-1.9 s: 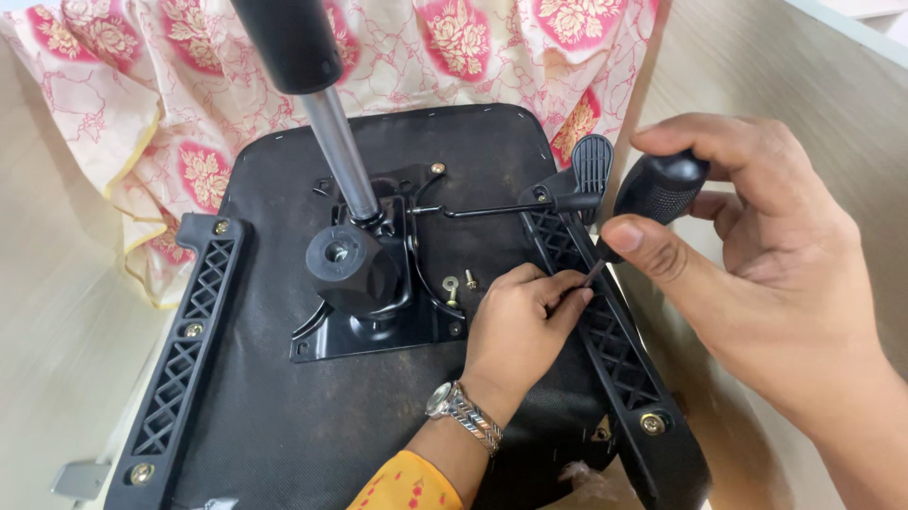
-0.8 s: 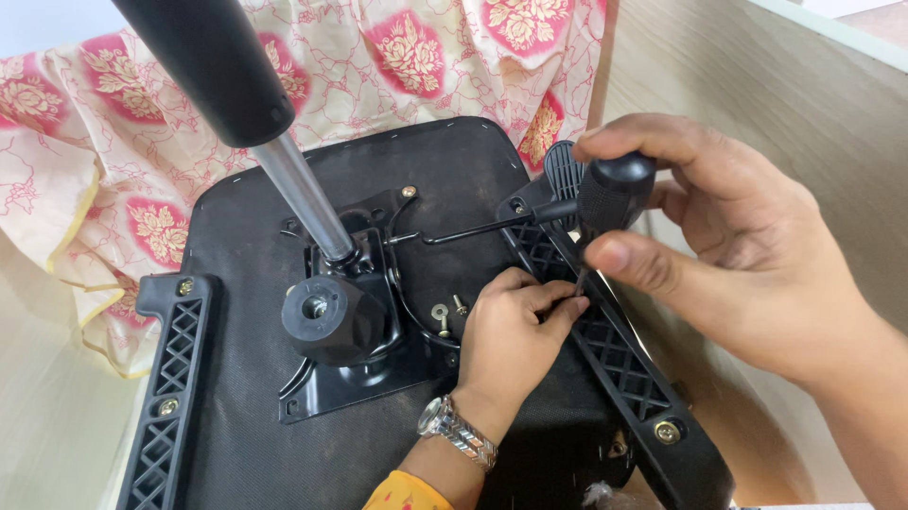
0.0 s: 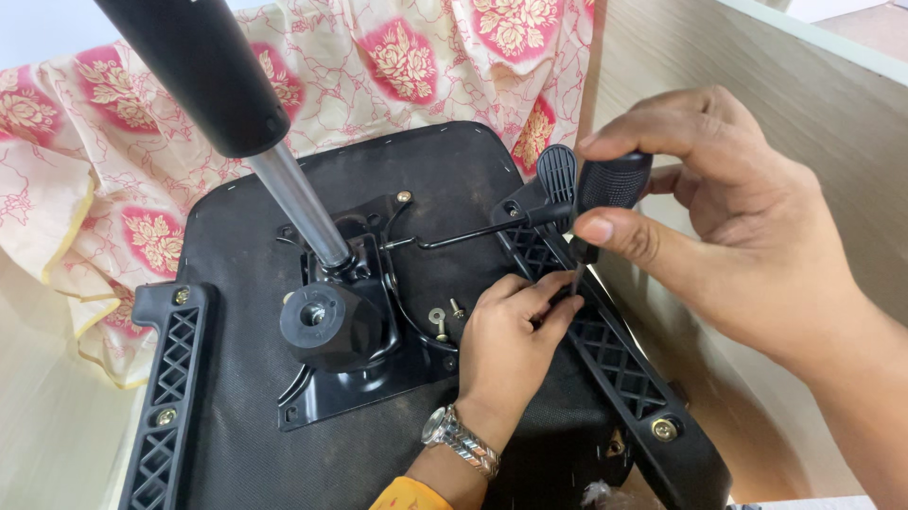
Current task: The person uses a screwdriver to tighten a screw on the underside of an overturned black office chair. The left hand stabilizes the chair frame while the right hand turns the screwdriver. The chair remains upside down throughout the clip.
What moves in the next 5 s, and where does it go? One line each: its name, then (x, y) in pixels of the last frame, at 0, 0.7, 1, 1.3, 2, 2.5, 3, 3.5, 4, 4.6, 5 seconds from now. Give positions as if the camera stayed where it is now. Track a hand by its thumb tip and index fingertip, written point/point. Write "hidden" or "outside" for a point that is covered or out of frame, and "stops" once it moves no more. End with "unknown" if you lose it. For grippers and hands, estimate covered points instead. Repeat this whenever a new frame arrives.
black-handled screwdriver: (603, 201) (604, 202) (600, 209) (590, 220) (592, 211) (591, 219) (601, 210) (608, 196) (591, 207) (613, 199) (584, 219)
right hand: (593, 231)/(594, 158) (603, 230)/(599, 146) (600, 226)/(599, 160) (613, 228)/(591, 165) (618, 220)/(604, 162) (620, 217)/(591, 171) (605, 207)/(610, 147) (620, 193)/(623, 110) (605, 220)/(602, 148) (600, 214)/(612, 131) (604, 225)/(592, 153)

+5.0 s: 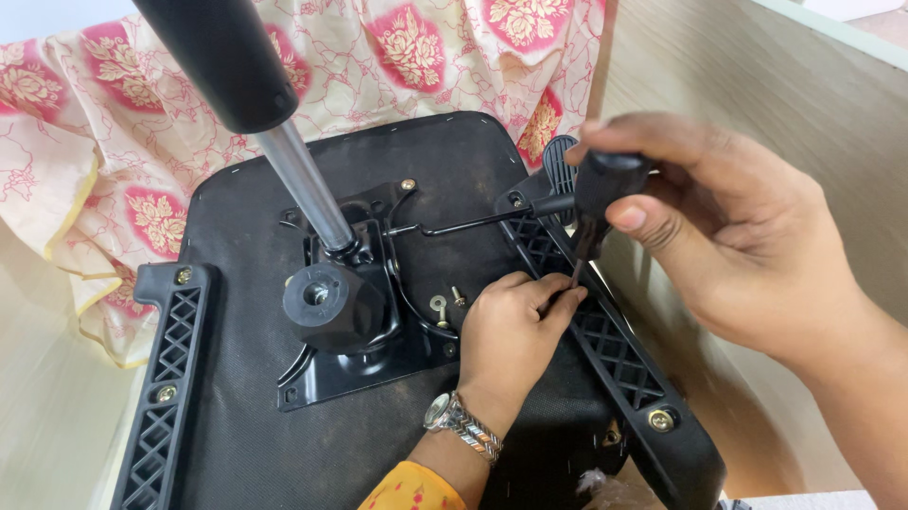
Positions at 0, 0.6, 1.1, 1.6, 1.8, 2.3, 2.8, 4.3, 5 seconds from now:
black-handled screwdriver: (596, 205) (601, 197) (618, 191) (616, 192) (599, 197) (619, 187) (608, 191) (604, 196) (598, 195)
right hand: (616, 212)/(606, 139) (626, 209)/(625, 139) (616, 187)/(635, 111) (601, 215)/(621, 138) (610, 223)/(608, 170) (617, 198)/(630, 124) (632, 195)/(628, 121) (632, 195)/(614, 139) (630, 188)/(618, 130)

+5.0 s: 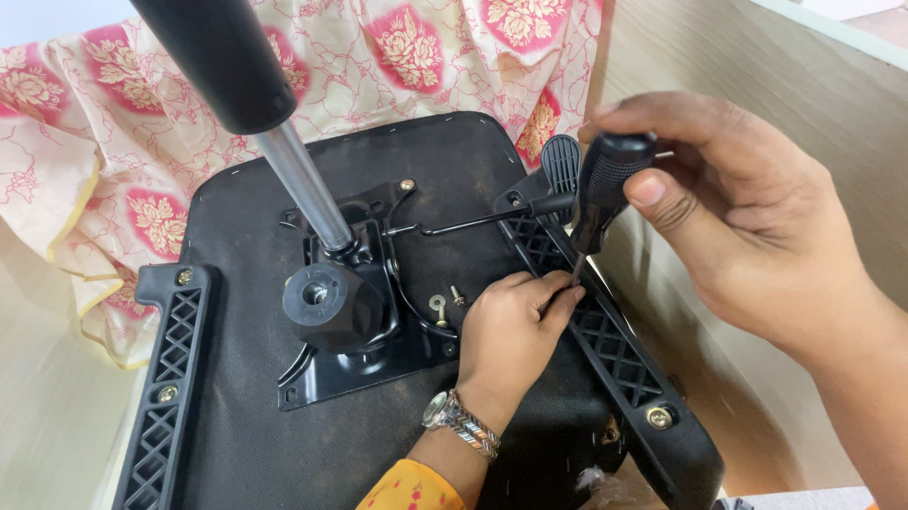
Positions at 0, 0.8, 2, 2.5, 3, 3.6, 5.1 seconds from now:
right hand: (630, 185)/(618, 128) (635, 189)/(630, 127) (623, 198)/(611, 155) (608, 208)/(625, 143) (624, 191)/(626, 119) (607, 214)/(611, 147) (622, 196)/(622, 122)

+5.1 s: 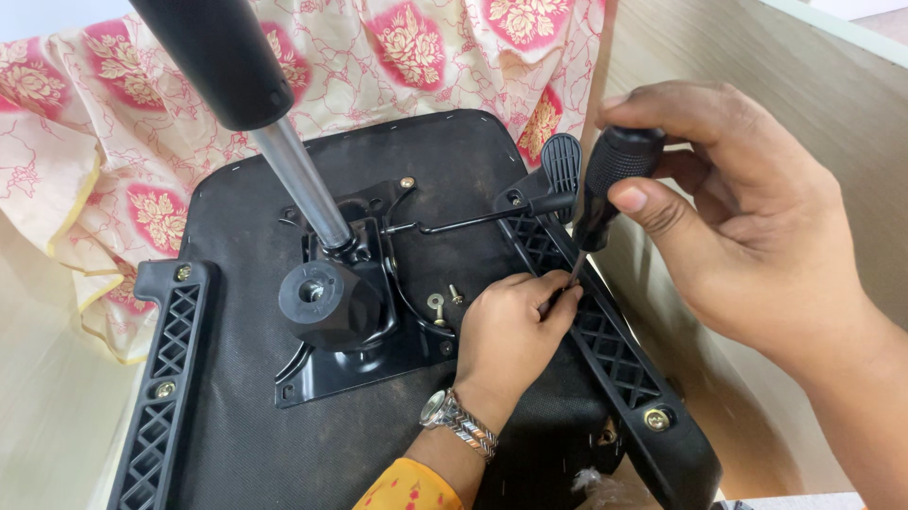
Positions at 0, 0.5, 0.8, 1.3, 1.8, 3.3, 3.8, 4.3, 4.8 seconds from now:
black-handled screwdriver: (602, 184) (615, 179) (602, 179) (612, 171) (608, 166) (607, 175) (618, 168) (611, 162) (593, 176)
right hand: (622, 194)/(622, 119) (603, 196)/(625, 122) (620, 191)/(623, 117) (590, 192)/(616, 102) (619, 178)/(626, 92) (602, 197)/(610, 118) (617, 167)/(632, 97) (631, 168)/(636, 80) (608, 186)/(603, 104)

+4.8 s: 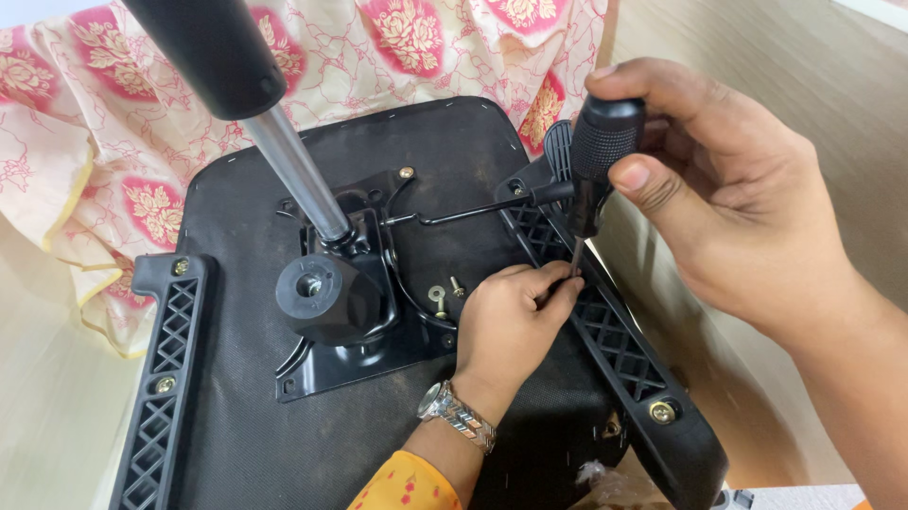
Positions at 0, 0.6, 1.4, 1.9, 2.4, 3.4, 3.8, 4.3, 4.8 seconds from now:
right hand: (611, 175)/(606, 89) (610, 185)/(610, 113) (586, 178)/(608, 87) (613, 172)/(612, 103) (598, 188)/(608, 122) (615, 189)/(617, 131) (621, 173)/(618, 97) (608, 192)/(612, 127) (601, 193)/(617, 120)

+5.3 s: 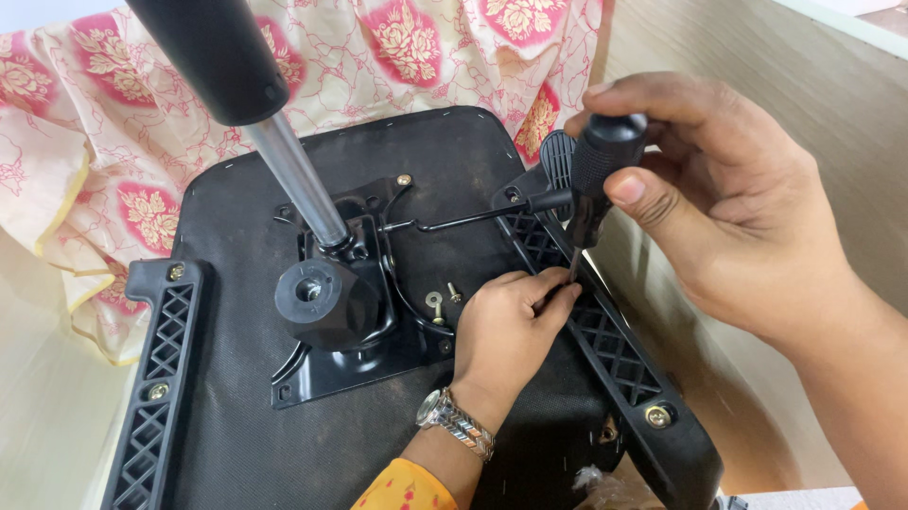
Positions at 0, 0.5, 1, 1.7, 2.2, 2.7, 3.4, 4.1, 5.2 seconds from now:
black-handled screwdriver: (594, 178) (606, 174) (612, 165) (609, 167) (607, 164) (593, 170) (615, 163) (598, 180) (594, 184)
right hand: (615, 187)/(607, 112) (612, 174)/(627, 116) (594, 181)/(623, 102) (599, 175)/(619, 107) (598, 182)/(626, 110) (613, 178)/(617, 100) (599, 168)/(628, 102) (619, 178)/(621, 121) (612, 182)/(604, 114)

